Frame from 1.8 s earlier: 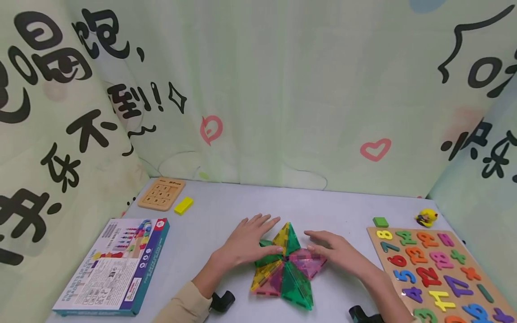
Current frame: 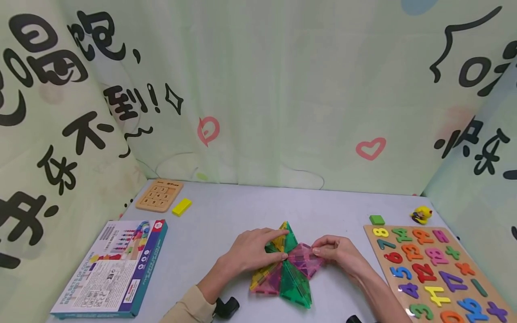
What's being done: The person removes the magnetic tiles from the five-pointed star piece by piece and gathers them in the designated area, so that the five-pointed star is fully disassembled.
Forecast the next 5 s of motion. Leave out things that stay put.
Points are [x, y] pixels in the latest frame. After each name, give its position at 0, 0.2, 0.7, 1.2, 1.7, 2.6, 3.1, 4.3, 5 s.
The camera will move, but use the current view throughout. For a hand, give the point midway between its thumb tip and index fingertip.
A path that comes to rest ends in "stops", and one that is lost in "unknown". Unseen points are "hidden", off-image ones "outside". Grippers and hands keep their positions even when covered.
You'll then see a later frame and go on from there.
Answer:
pink right-triangle magnetic tile: [305, 251] [304, 249] [305, 247] [313, 226] [312, 207] stops
pink right-triangle magnetic tile: [307, 265] [307, 265] [307, 265] [307, 265] [307, 265] [307, 265] [303, 263] [306, 263] [312, 232]
right hand: [317, 245] [318, 244] [321, 241] [330, 223] [328, 205] [317, 226] [313, 254] [320, 253] [326, 227]

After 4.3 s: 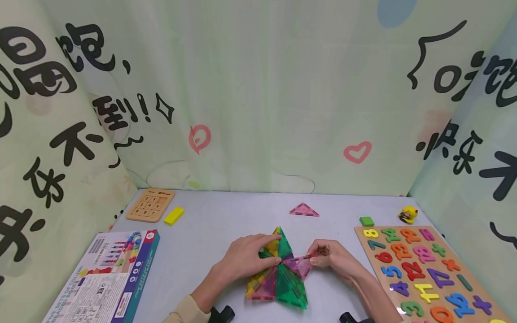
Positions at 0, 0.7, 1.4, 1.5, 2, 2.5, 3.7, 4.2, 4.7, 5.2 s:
pink right-triangle magnetic tile: [300, 266] [305, 236] [304, 225] stops
purple triangular magnetic tile: [289, 259] [289, 259] [289, 259] [289, 259] [289, 259] [290, 262] [297, 258] [306, 250] stops
right hand: [314, 255] [319, 229] [318, 220] [319, 221] [303, 250] [299, 260] [306, 252] [320, 243] [318, 245] [286, 247]

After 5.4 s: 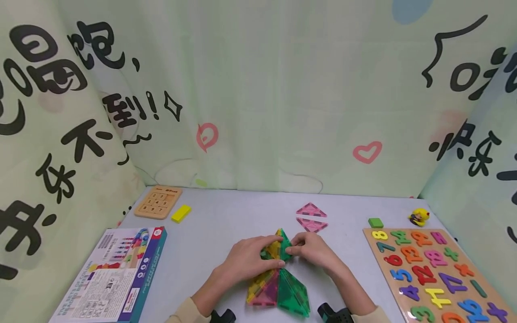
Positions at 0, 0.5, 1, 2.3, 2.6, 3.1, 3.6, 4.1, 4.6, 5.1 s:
green right-triangle magnetic tile: [285, 246] [292, 242] [330, 224] [347, 226] stops
yellow right-triangle magnetic tile: [275, 248] [275, 248] [275, 248] [275, 248] [275, 245] [273, 246] [275, 246] [289, 242] [331, 238] [340, 242]
right hand: [295, 247] [303, 236] [338, 214] [313, 231] [288, 243] [285, 248] [286, 247] [299, 238] [340, 231] [351, 233]

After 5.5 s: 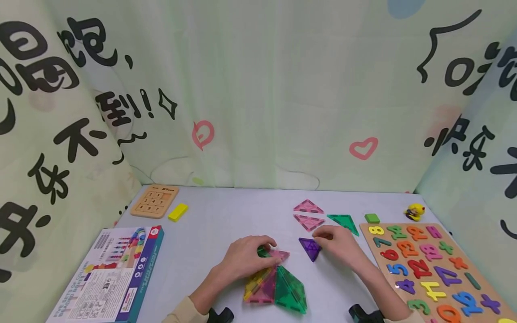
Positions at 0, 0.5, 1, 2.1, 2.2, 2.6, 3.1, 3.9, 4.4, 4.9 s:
pink equilateral magnetic tile: [280, 255] [278, 254] [275, 252] [333, 264] stops
green right-triangle magnetic tile: hidden hidden hidden hidden hidden [260, 250] [261, 254] [258, 247] [260, 245] [263, 215]
left hand: [285, 251] [285, 251] [285, 250] [284, 253] [284, 253] [281, 250] [259, 248] [256, 247] [257, 245] [263, 214]
right hand: [320, 236] [290, 244] [287, 238] [349, 254] [349, 255] [346, 253] [296, 252] [274, 250] [274, 257] [273, 262]

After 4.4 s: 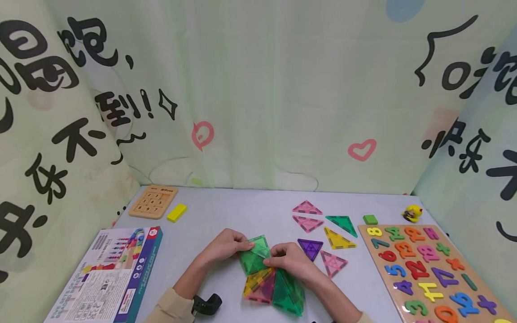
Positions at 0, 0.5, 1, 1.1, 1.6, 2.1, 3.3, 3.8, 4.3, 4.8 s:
green right-triangle magnetic tile: [259, 246] [263, 215] [275, 208] stops
green right-triangle magnetic tile: [251, 262] [251, 262] [251, 262] [251, 262] [251, 262] [255, 263] [267, 232] [275, 225] stops
left hand: [257, 246] [263, 215] [277, 206] [276, 207] [267, 228] [260, 248] [264, 222] [272, 217] [273, 231] [272, 250]

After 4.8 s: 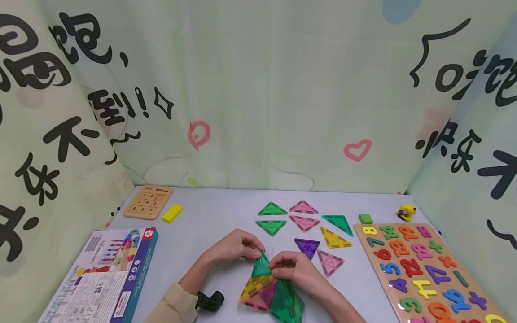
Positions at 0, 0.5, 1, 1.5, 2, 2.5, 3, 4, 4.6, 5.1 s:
green equilateral magnetic tile: [261, 266] [261, 266] [266, 251] [272, 251] stops
yellow right-triangle magnetic tile: [253, 285] [253, 285] [253, 285] [253, 285] [256, 275] [255, 273] [255, 273] [235, 214] stops
left hand: [270, 250] [269, 250] [266, 238] [270, 240] [262, 261] [261, 260] [261, 261] [240, 204] [238, 211] [254, 253]
right hand: [276, 264] [278, 269] [282, 275] [282, 274] [282, 266] [279, 265] [278, 270] stops

